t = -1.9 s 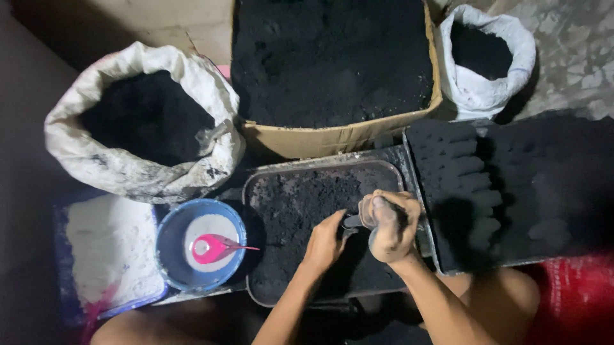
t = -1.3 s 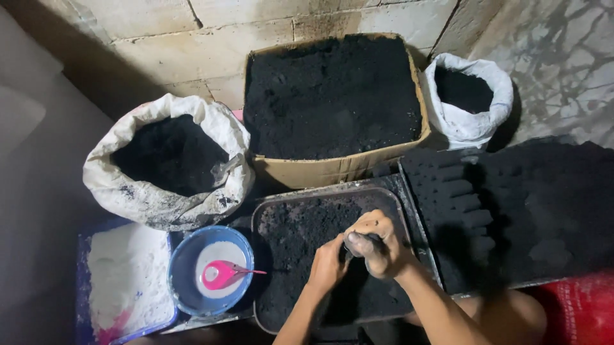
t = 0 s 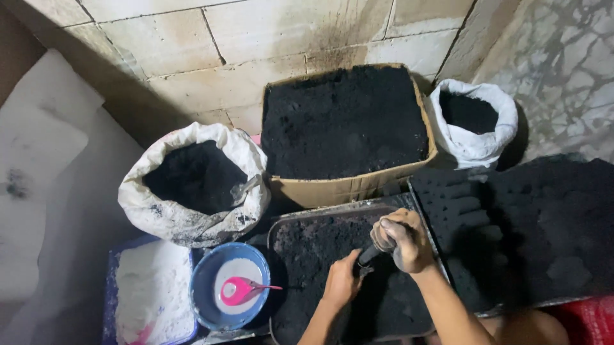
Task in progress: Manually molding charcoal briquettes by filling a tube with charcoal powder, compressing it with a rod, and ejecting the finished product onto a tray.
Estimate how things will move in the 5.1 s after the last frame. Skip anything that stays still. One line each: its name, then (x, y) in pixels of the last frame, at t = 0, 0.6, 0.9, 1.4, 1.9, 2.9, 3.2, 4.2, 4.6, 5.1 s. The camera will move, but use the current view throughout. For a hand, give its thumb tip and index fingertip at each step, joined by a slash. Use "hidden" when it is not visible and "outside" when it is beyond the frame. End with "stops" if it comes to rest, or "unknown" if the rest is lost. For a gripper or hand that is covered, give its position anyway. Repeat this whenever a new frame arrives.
long dark tamping rod: (376, 249) (363, 246) (363, 252) (371, 257) (370, 248) (375, 244) (376, 242) (379, 239) (380, 236) (377, 245)
right hand: (382, 223)/(396, 243) (364, 228)/(368, 231) (371, 226)/(369, 246) (368, 233)/(384, 262) (374, 236)/(391, 257) (383, 223)/(391, 245) (388, 231)/(395, 250) (386, 217)/(393, 224) (385, 215)/(379, 235) (385, 215)/(379, 236)

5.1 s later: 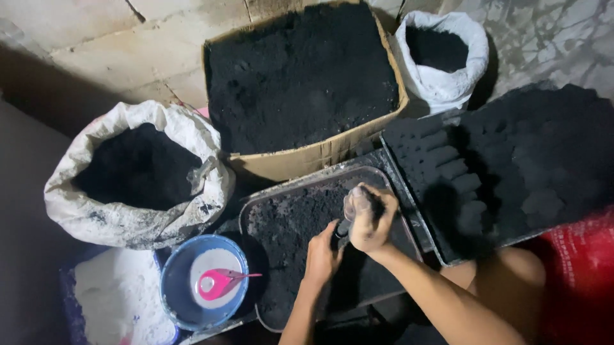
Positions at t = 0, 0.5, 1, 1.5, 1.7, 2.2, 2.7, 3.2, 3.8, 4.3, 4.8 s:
short metal tube mold: (340, 236) (339, 235) (335, 239) (335, 241) (336, 239) (337, 233) (339, 235) (338, 239) (337, 236) (344, 244) (320, 248)
long dark tamping rod: (347, 224) (351, 228) (349, 222) (354, 243) (350, 238) (344, 215) (344, 226) (358, 243) (400, 247) (394, 242) (393, 241)
left hand: (342, 244)/(341, 219) (342, 244)/(342, 219) (343, 243)/(342, 221) (340, 244)/(342, 219) (341, 239)/(345, 219) (340, 243)/(341, 217) (341, 244)/(340, 219) (340, 245)/(338, 221) (324, 230)/(331, 242) (338, 227)/(344, 234) (309, 226)/(318, 231)
right hand: (352, 189)/(349, 212) (343, 209)/(377, 227) (342, 226)/(350, 234) (340, 231)/(354, 251) (335, 233)/(348, 245) (346, 197)/(358, 220) (351, 207)/(365, 229) (383, 214)/(382, 242) (423, 220)/(418, 233) (401, 220)/(403, 229) (409, 227)/(415, 237)

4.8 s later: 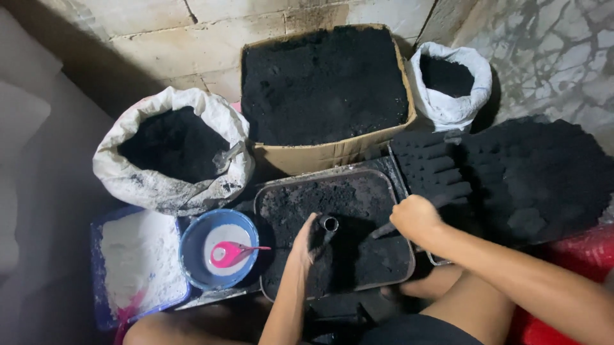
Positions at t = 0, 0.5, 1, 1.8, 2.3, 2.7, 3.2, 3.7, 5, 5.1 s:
short metal tube mold: (325, 231) (291, 204) (291, 210) (293, 189) (306, 187) (308, 184) (352, 196) (366, 216) stops
long dark tamping rod: (390, 228) (367, 225) (363, 235) (344, 233) (333, 233) (329, 225) (347, 227) (361, 232) hidden hidden
left hand: (318, 210)/(325, 216) (292, 197)/(268, 205) (294, 204)/(266, 203) (301, 190)/(267, 171) (314, 192)/(283, 172) (323, 190)/(297, 168) (368, 199)/(357, 189) (377, 222)/(372, 206) (382, 224)/(373, 209) (384, 224)/(373, 208)
right hand: (406, 217)/(410, 226) (407, 241)/(407, 220) (399, 259)/(401, 244) (363, 254)/(376, 258) (355, 257)/(361, 252) (365, 256)/(369, 253) (342, 230)/(353, 239) (346, 229)/(356, 233) (392, 231)/(390, 203) (401, 231)/(394, 195)

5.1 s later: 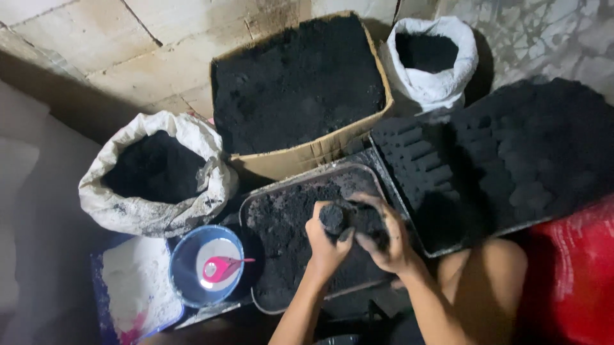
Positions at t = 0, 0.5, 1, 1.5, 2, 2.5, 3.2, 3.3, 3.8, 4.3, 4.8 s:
short metal tube mold: (333, 227) (343, 232) (341, 229) (339, 236) (342, 236) (319, 239) (293, 260) (293, 262) (297, 259) stops
long dark tamping rod: hidden hidden hidden hidden hidden (322, 236) (292, 258) (291, 261) (295, 257) stops
cylindrical charcoal briquette: (332, 216) (348, 218) (346, 213) (348, 219) (350, 215) (384, 200) (377, 231) (379, 234) (463, 234) (461, 221) (455, 222)
left hand: (350, 228)/(337, 213) (367, 229)/(350, 216) (360, 226)/(348, 218) (361, 228)/(354, 223) (355, 243)/(347, 222) (331, 236)/(326, 222) (303, 258)/(291, 244) (303, 258)/(292, 244) (306, 251)/(294, 238) (307, 258)/(296, 243) (312, 258)/(301, 243)
right hand: (355, 238)/(350, 198) (336, 241)/(340, 204) (340, 244)/(341, 211) (340, 246)/(340, 219) (336, 244)/(342, 218) (364, 215)/(372, 198) (363, 233)/(367, 225) (362, 236)/(372, 224) (433, 237)/(469, 227) (438, 227)/(473, 212) (436, 228)/(467, 215)

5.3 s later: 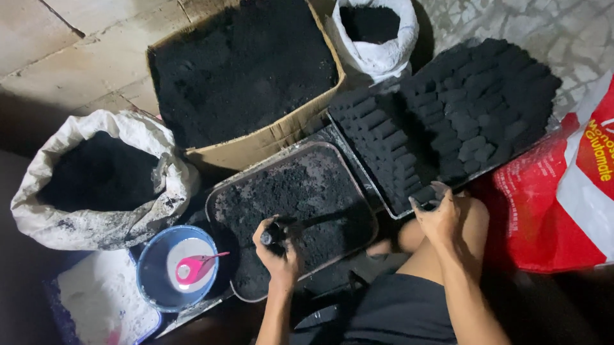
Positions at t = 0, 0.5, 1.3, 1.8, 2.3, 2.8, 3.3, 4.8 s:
short metal tube mold: (273, 237) (281, 237) (281, 236) (273, 236) (190, 221) (275, 233) (283, 229) (278, 233)
long dark tamping rod: (269, 238) (277, 237) (277, 237) (305, 225) (290, 186) (318, 172) (317, 172) (325, 172)
cylindrical charcoal briquette: (425, 196) (419, 208) (416, 211) (413, 206) stops
left hand: (285, 229)/(282, 225) (293, 224)/(280, 216) (295, 228)/(280, 218) (287, 227)/(267, 221) (180, 222)/(147, 233) (254, 221)/(251, 229) (268, 218)/(258, 230) (253, 224)/(250, 238)
right hand: (411, 200)/(432, 185) (408, 210)/(431, 200) (398, 216)/(429, 198) (307, 231)/(310, 218) (328, 218)/(328, 198) (337, 197)/(344, 192) (334, 198)/(340, 189) (302, 240)/(300, 239)

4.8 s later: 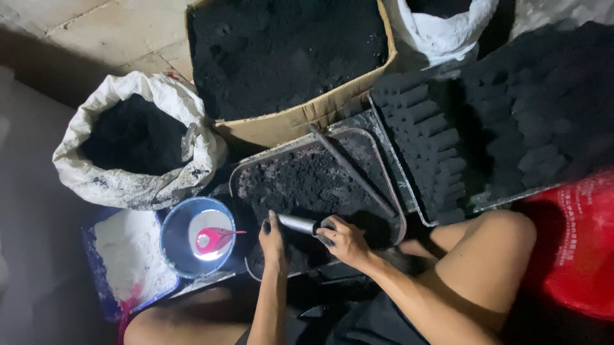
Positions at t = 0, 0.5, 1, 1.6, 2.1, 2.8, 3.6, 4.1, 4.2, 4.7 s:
short metal tube mold: (296, 223) (293, 219) (296, 213) (294, 211) (288, 211) (281, 215) (292, 205) (294, 201) stops
left hand: (272, 210)/(269, 222) (299, 199)/(293, 206) (311, 182)/(285, 194) (288, 193)/(295, 198) (298, 191)/(284, 193) (275, 201)/(282, 199) (290, 194)/(299, 195) (312, 179)/(291, 188) (312, 178)/(288, 188) (320, 182)/(295, 185)
right hand: (320, 235)/(319, 234) (312, 241)/(312, 236) (319, 233)/(316, 233) (323, 230)/(320, 223) (309, 233)/(312, 227) (315, 224)/(311, 221) (316, 233)/(313, 223) (320, 218)/(325, 219) stops

